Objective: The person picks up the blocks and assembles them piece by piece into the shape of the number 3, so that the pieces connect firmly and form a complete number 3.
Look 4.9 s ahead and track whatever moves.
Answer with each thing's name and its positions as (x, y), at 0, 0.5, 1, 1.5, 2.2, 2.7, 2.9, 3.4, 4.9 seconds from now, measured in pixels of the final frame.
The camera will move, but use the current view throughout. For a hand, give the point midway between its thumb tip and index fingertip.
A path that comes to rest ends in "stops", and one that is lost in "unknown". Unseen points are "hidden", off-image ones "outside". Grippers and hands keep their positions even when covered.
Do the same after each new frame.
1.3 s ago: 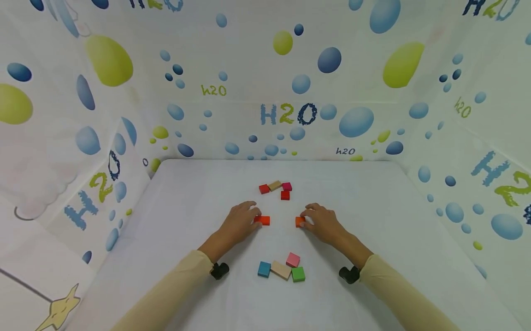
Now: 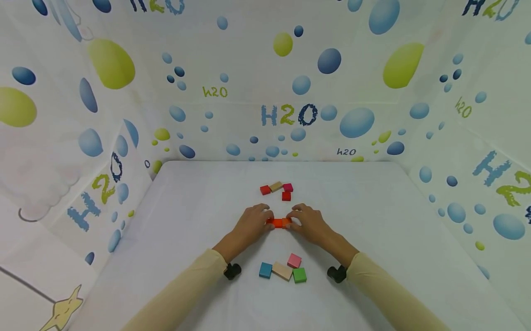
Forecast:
red square block: (286, 196) (286, 196) (286, 196) (286, 196) (289, 202) (291, 212) stops
right hand: (279, 223) (279, 223) (283, 203) (282, 195) (285, 201) (287, 211) (288, 212) (286, 213) (285, 188)

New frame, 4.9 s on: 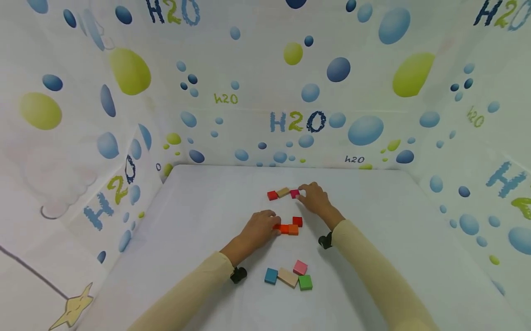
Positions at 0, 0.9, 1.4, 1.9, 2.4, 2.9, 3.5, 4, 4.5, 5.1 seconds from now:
magenta square block: (295, 193) (295, 195) (295, 199) (295, 200) (296, 207) (295, 212) stops
right hand: (292, 194) (292, 195) (294, 200) (290, 198) (290, 205) (290, 210) (289, 209) (287, 195) (277, 190) (278, 197)

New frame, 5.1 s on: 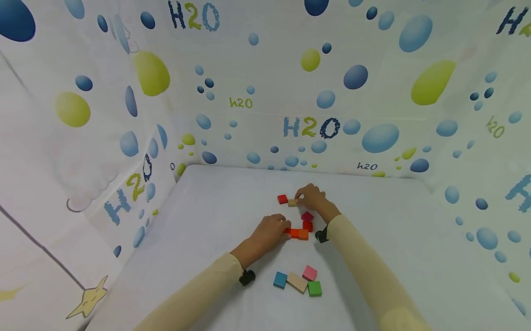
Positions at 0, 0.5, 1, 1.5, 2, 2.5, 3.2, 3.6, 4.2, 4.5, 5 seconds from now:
long plain wooden block: (294, 202) (291, 209) (291, 212) stops
red square block: (282, 199) (282, 199) (282, 199) (282, 199) (282, 199) (282, 199) (281, 200) (280, 206) (279, 210) stops
right hand: (289, 201) (288, 209) (287, 212) (288, 212) (289, 213) (284, 201) (276, 199) (275, 205) (274, 210) stops

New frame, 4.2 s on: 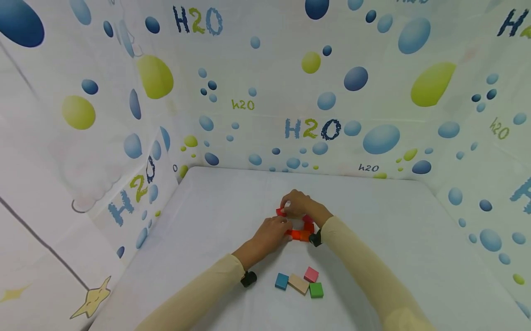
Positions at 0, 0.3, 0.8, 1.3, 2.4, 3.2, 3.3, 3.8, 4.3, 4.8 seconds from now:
pink square block: (311, 274) (311, 274) (311, 274) (311, 274) (311, 274) (312, 270) (311, 267) (313, 249) (310, 246) (309, 244)
right hand: (275, 212) (276, 213) (276, 213) (277, 213) (303, 250) (310, 271) (310, 269) (311, 249) (308, 246) (308, 244)

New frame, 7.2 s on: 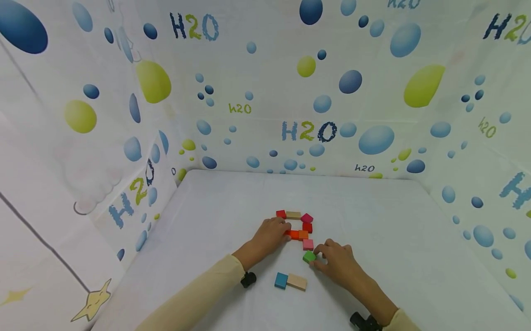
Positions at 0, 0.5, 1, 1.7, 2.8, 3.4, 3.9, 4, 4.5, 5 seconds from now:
right hand: (307, 262) (307, 261) (307, 260) (297, 290) (305, 264) (305, 261) (305, 259) (305, 258) (299, 270) (297, 284)

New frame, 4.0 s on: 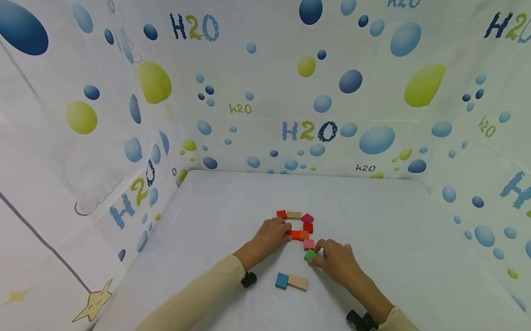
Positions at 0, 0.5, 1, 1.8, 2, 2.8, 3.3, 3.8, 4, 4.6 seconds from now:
long plain wooden block: (298, 282) (298, 282) (297, 279) (293, 262) (293, 260) (295, 261) (294, 260) (295, 261) (295, 261) hidden
right hand: (306, 258) (300, 270) (299, 285) (293, 267) (291, 266) (294, 266) (293, 267) (292, 266) (292, 266) (275, 280)

